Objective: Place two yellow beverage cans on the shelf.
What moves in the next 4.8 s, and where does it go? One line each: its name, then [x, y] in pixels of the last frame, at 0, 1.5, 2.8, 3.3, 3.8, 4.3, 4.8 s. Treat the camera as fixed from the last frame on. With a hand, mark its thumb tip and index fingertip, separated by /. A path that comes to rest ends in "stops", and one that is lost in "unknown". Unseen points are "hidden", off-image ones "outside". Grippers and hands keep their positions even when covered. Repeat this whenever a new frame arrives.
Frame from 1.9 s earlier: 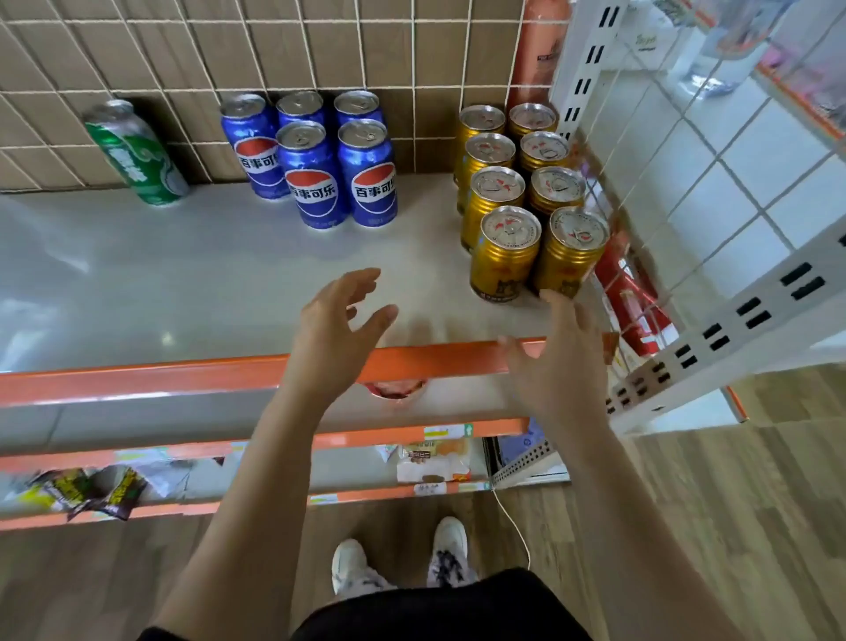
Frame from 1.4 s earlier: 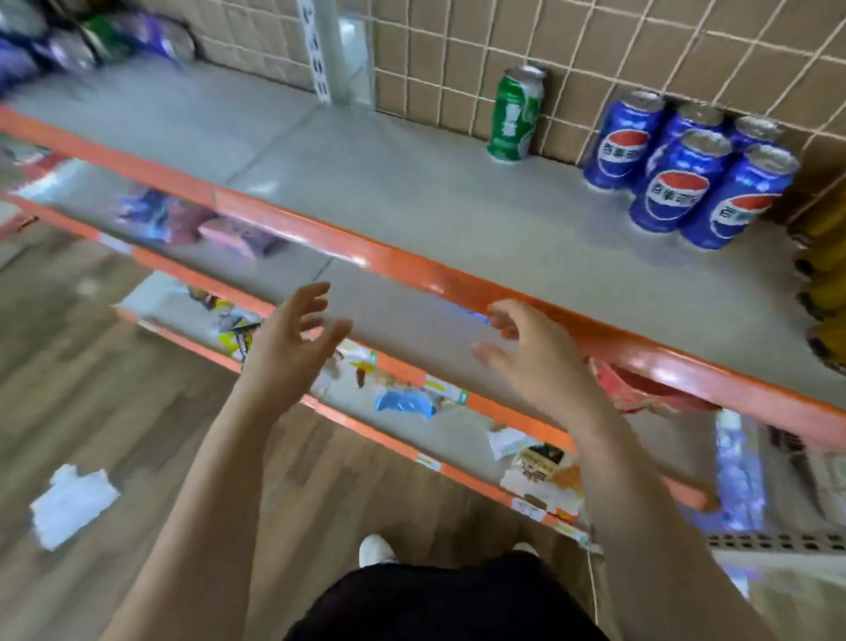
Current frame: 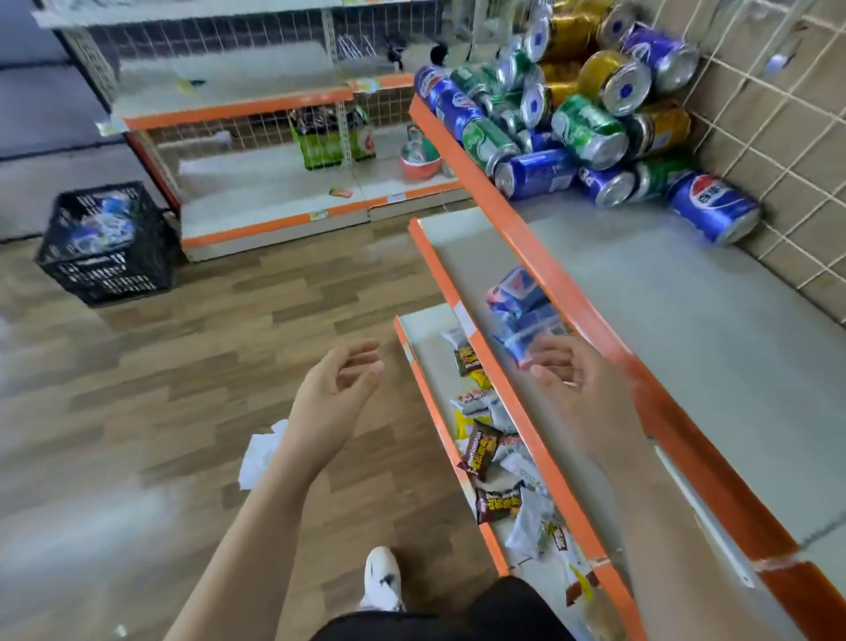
yellow Red Bull can: [562, 37] outside [574, 20] [556, 77] [558, 289] [610, 565] outside
yellow Red Bull can: [613, 82] [583, 23] outside [530, 48] [510, 264] [569, 637] outside
left hand: [378, 367]/[381, 345] [551, 7]/[554, 4] [577, 24]/[594, 16] [551, 78]/[578, 55] [585, 246]/[594, 288] [652, 596]/[697, 613] outside
right hand: [526, 368]/[532, 341] [604, 64]/[640, 50] [580, 23]/[633, 13] [553, 76]/[600, 96] [557, 288]/[604, 335] outside outside

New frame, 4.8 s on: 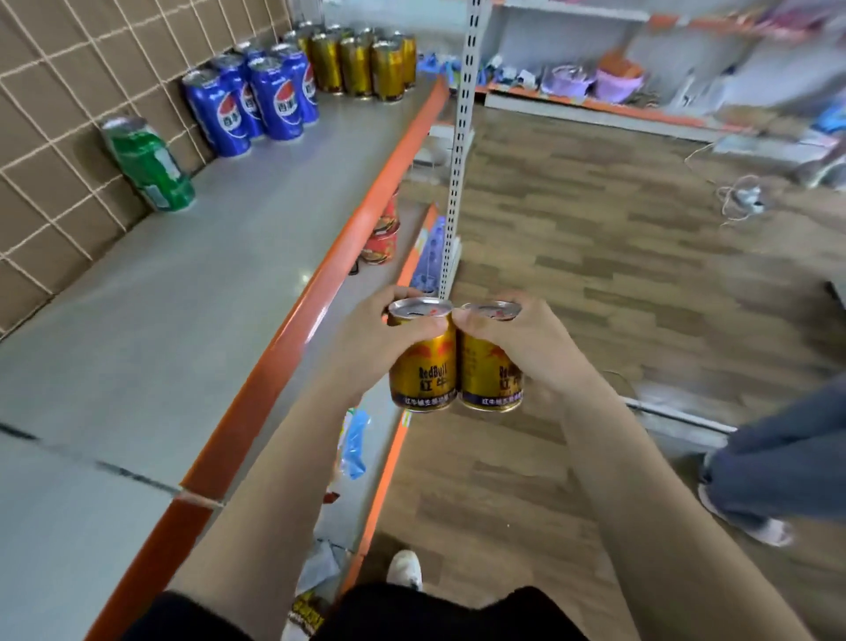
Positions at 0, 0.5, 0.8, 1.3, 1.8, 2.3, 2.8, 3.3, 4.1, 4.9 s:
yellow Red Bull can: [423, 354] [473, 204] [461, 133] [384, 66] [361, 35] [357, 39] [349, 28] [331, 35] [335, 32] [357, 33]
yellow Red Bull can: [490, 355] [510, 224] [483, 163] [409, 90] [341, 46] [279, 60] [275, 70] [269, 66] stops
left hand: [447, 325]/[431, 301] [483, 187]/[460, 183] [461, 128]/[442, 127] [374, 64]/[352, 62] [352, 49]/[323, 42] [356, 56]/[318, 50] [350, 50]/[309, 35] [322, 54]/[300, 41] [326, 52]/[307, 34] [401, 164]/[376, 165]
right hand: [452, 312]/[467, 315] [489, 188]/[487, 188] [467, 119]/[460, 129] [392, 55]/[390, 57] [337, 18]/[320, 9] [283, 45]/[264, 34] [285, 60]/[263, 36] [298, 16]/[292, 19] [322, 41]/[306, 31] [406, 108]/[389, 107]

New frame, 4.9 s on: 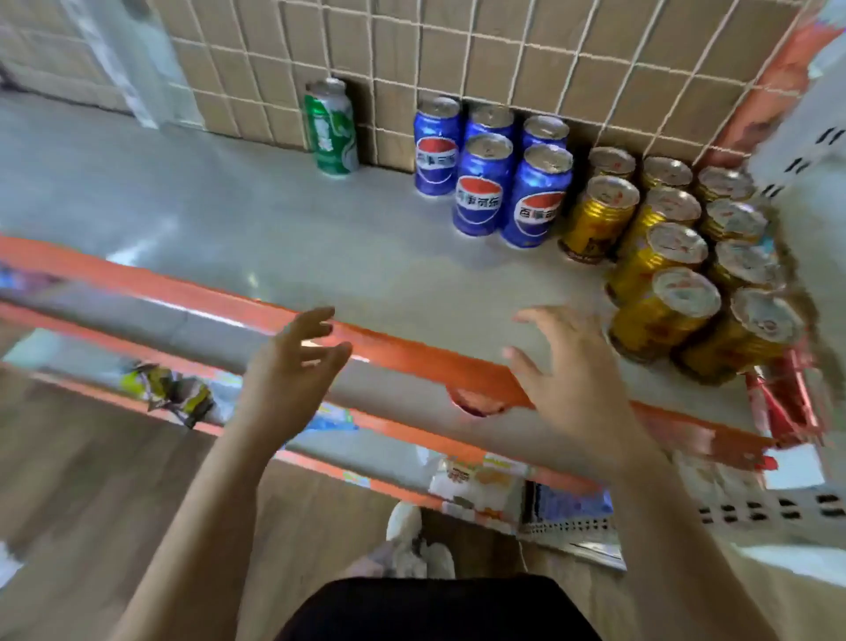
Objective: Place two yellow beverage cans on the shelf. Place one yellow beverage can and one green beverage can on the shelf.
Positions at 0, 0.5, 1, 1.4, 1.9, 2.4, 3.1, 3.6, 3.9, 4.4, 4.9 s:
left hand: [348, 347]/[338, 311] outside outside outside outside outside outside outside outside outside outside
right hand: [505, 348]/[512, 322] [167, 410]/[152, 392] outside outside outside outside outside outside outside outside outside

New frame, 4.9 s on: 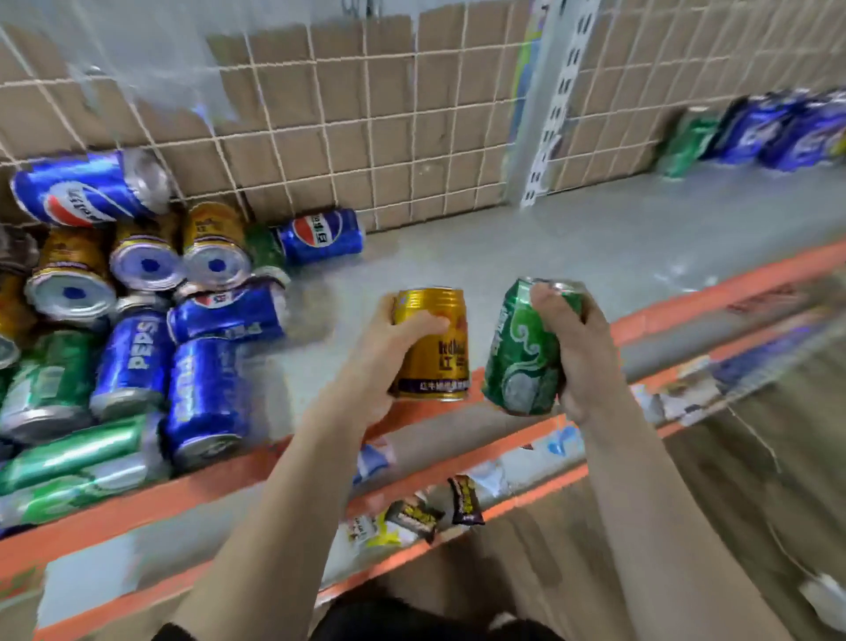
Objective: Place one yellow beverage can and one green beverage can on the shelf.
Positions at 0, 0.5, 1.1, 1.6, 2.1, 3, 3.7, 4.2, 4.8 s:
yellow Red Bull can: [430, 344] [729, 344] outside outside [783, 166] [781, 145] [773, 155] [762, 158] [777, 148]
green Sprite can: [531, 346] [812, 375] outside outside [818, 167] [720, 142] [713, 142] [702, 135] [703, 135]
left hand: [457, 319]/[431, 300] [800, 329]/[747, 305] outside outside [806, 141]/[757, 137] [778, 138]/[749, 129] [774, 147]/[731, 142] [763, 153]/[722, 145] [779, 135]/[721, 135]
right hand: [525, 290]/[527, 292] [810, 322]/[800, 320] outside outside [821, 136]/[812, 133] [725, 118]/[721, 109] [723, 131]/[713, 114] [706, 118]/[712, 104] [754, 127]/[742, 113]

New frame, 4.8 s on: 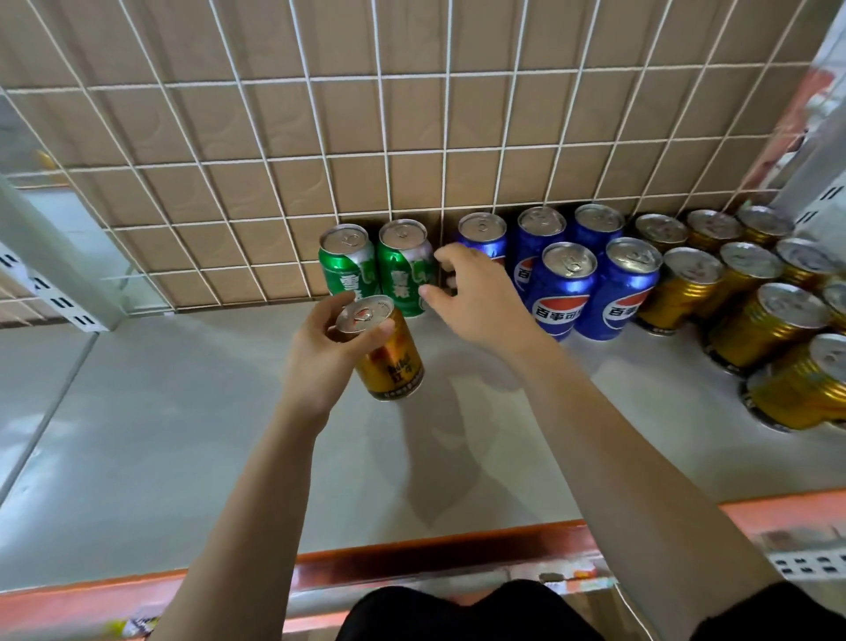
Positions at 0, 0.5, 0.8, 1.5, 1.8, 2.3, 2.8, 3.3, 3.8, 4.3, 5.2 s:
yellow Red Bull can: [381, 348] [522, 390] [618, 405] [757, 347] [739, 339] [737, 338] [751, 341] [755, 345] [750, 374] hidden hidden
left hand: [392, 323]/[361, 289] [543, 380]/[522, 330] [551, 353]/[554, 344] [668, 366]/[667, 360] [664, 354]/[663, 352] [670, 354]/[665, 349] [667, 359]/[663, 355] [659, 378]/[648, 371] [438, 520]/[422, 487] outside outside
right hand: [419, 286]/[431, 252] [486, 396]/[503, 326] [577, 402]/[614, 336] [705, 355]/[716, 278] [698, 353]/[708, 266] [700, 356]/[710, 278] [718, 335]/[715, 286] [711, 339]/[720, 276] [495, 488]/[487, 429] outside outside

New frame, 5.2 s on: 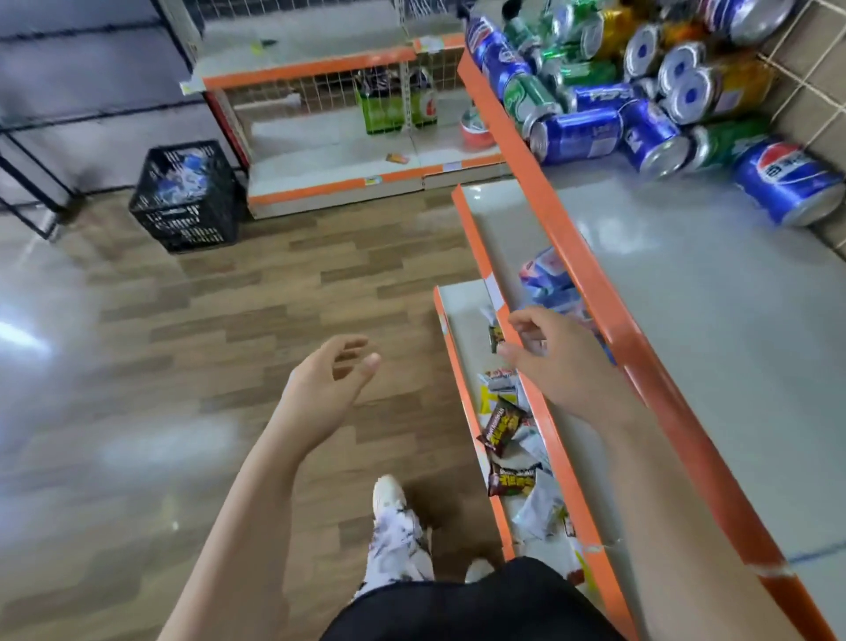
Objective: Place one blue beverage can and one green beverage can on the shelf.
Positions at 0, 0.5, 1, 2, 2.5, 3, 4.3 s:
blue Pepsi can: [504, 66] [504, 66] [504, 66] [513, 86] [524, 58] [512, 50] [529, 491]
green Sprite can: [530, 104] [530, 104] [530, 104] [523, 100] [537, 65] [529, 61] [491, 605]
left hand: [375, 356]/[372, 339] [365, 193]/[370, 187] [423, 77]/[430, 77] [497, 91]/[540, 64] [505, 73]/[544, 41] [507, 30]/[542, 47] [556, 539]/[604, 567]
right hand: [499, 347]/[503, 318] [464, 194]/[477, 180] [502, 63]/[517, 56] [511, 110]/[545, 79] [522, 69]/[568, 41] [543, 19]/[571, 50] [591, 611]/outside

